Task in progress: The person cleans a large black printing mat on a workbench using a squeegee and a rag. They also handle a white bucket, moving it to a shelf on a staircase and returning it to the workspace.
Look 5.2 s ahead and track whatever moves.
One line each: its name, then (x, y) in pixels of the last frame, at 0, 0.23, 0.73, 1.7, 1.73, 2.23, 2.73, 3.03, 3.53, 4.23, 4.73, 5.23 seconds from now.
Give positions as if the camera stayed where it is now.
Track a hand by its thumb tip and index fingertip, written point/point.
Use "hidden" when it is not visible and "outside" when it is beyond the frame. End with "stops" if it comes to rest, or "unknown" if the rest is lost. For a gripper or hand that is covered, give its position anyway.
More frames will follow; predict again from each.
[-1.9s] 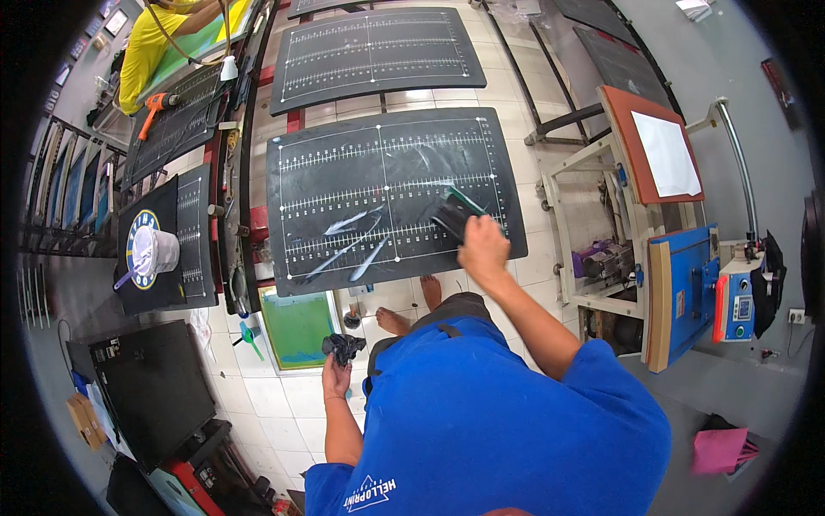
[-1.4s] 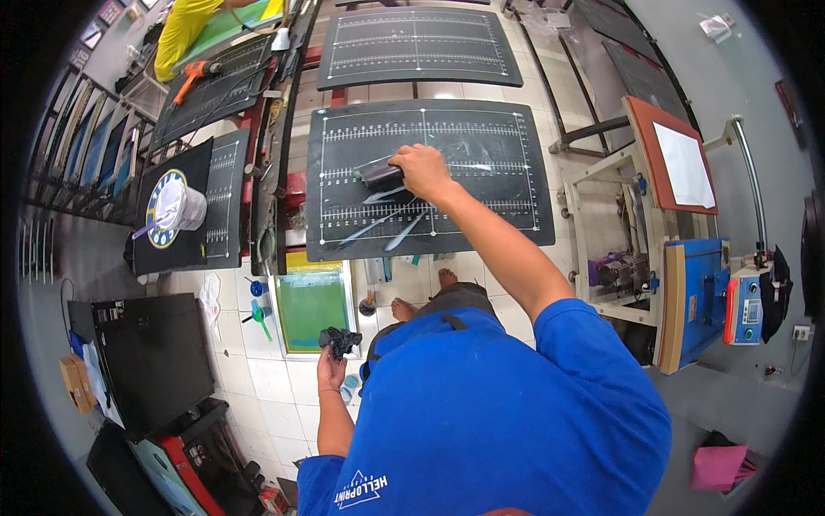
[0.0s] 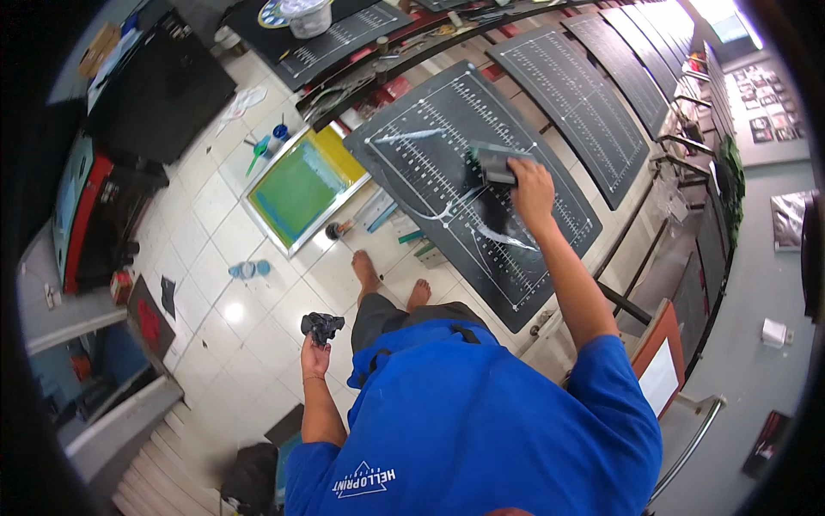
black squeegee with green blade: (499, 164) (408, 129) (469, 233) (523, 287) (526, 283) (521, 281) (534, 289) (501, 258) (488, 205) (437, 220) (511, 299) (415, 208)
dark crumpled rag: (321, 326) (340, 350) (345, 327) (336, 318) (336, 318) (329, 266) (317, 243) (309, 234) (294, 228) (293, 255) (292, 301) (296, 293)
left hand: (308, 331)/(314, 328) (326, 354)/(332, 350) (333, 332)/(337, 330) unknown
right hand: (517, 182)/(509, 161) (432, 137)/(426, 128) (501, 238)/(475, 225) (542, 303)/(539, 279) (545, 299)/(542, 276) (524, 307)/(531, 286) (525, 318)/(538, 306) (478, 266)/(499, 269) (495, 230)/(499, 229) (459, 244)/(453, 220) (528, 316)/(522, 293) (434, 226)/(432, 206)

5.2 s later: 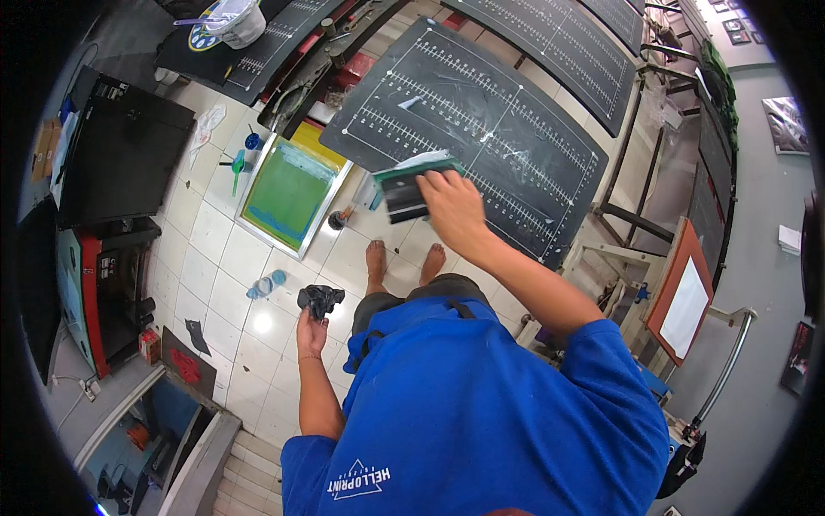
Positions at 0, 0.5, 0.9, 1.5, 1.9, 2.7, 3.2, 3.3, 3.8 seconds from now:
black squeegee with green blade: (414, 188) (440, 188) (412, 196) (479, 231) (424, 104) (507, 142) (393, 85) (427, 75) (524, 166)
dark crumpled rag: (320, 301) (315, 303) (320, 304) (323, 320) (311, 315) (295, 290) (298, 299) (295, 301) (324, 243)
left hand: (306, 306)/(312, 303) (302, 310)/(307, 306) (307, 308)/(312, 306) (312, 325)/(316, 323) (299, 322)/(303, 318) (282, 297)/(287, 294) (284, 301)/(290, 297) (282, 303)/(289, 299) (309, 244)/(316, 242)
right hand: (439, 202)/(431, 182) (470, 205)/(462, 186) (437, 209)/(429, 189) (501, 248)/(488, 221) (449, 118)/(438, 98) (512, 170)/(520, 151) (381, 101)/(395, 92) (414, 84)/(430, 80) (511, 176)/(528, 170)

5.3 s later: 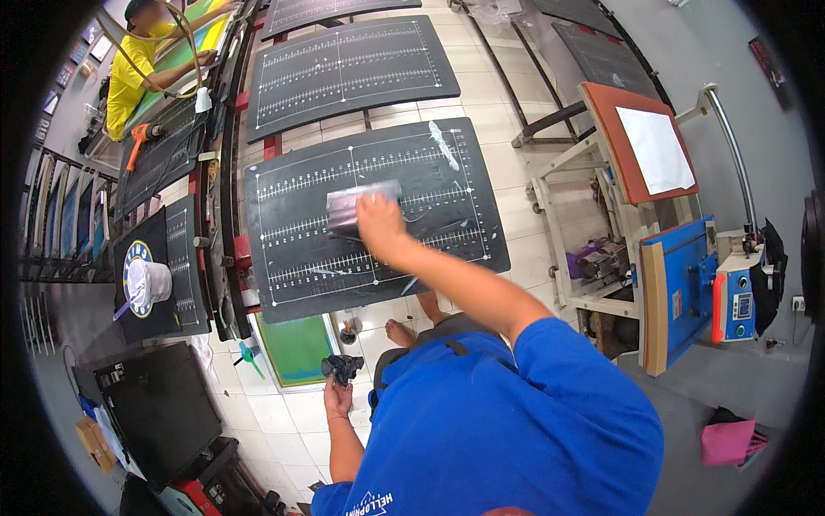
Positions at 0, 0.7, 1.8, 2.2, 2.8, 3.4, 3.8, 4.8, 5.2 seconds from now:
black squeegee with green blade: (358, 208) (448, 213) (457, 231) (441, 164) (431, 146) (439, 137) (440, 150) (452, 196) (437, 268)
right hand: (365, 217)/(364, 204) (471, 218)/(460, 199) (469, 245)/(466, 224) (453, 177)/(449, 162) (448, 156)/(441, 146) (460, 153)/(447, 136) (461, 158)/(450, 144) (464, 213)/(461, 194) (449, 282)/(445, 261)

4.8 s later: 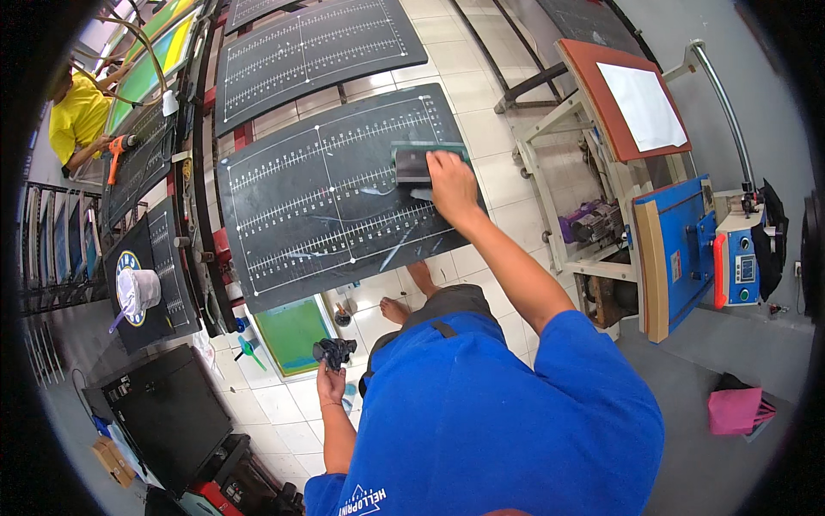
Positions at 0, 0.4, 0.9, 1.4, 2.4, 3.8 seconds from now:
black squeegee with green blade: (423, 164) (414, 240) (453, 225) (362, 258) (451, 255) (495, 209)
dark crumpled rag: (334, 351) (337, 361) (324, 360) (323, 359) (414, 379) (424, 374)
left hand: (322, 359)/(326, 353) (326, 366)/(331, 361) (313, 367)/(318, 362) (313, 367)/(318, 361) (406, 390)/(408, 384) (417, 387)/(418, 380)
right hand: (438, 180)/(432, 160) (428, 253)/(421, 231) (473, 234)/(461, 217) (380, 264)/(366, 253) (474, 258)/(457, 248) (516, 195)/(496, 201)

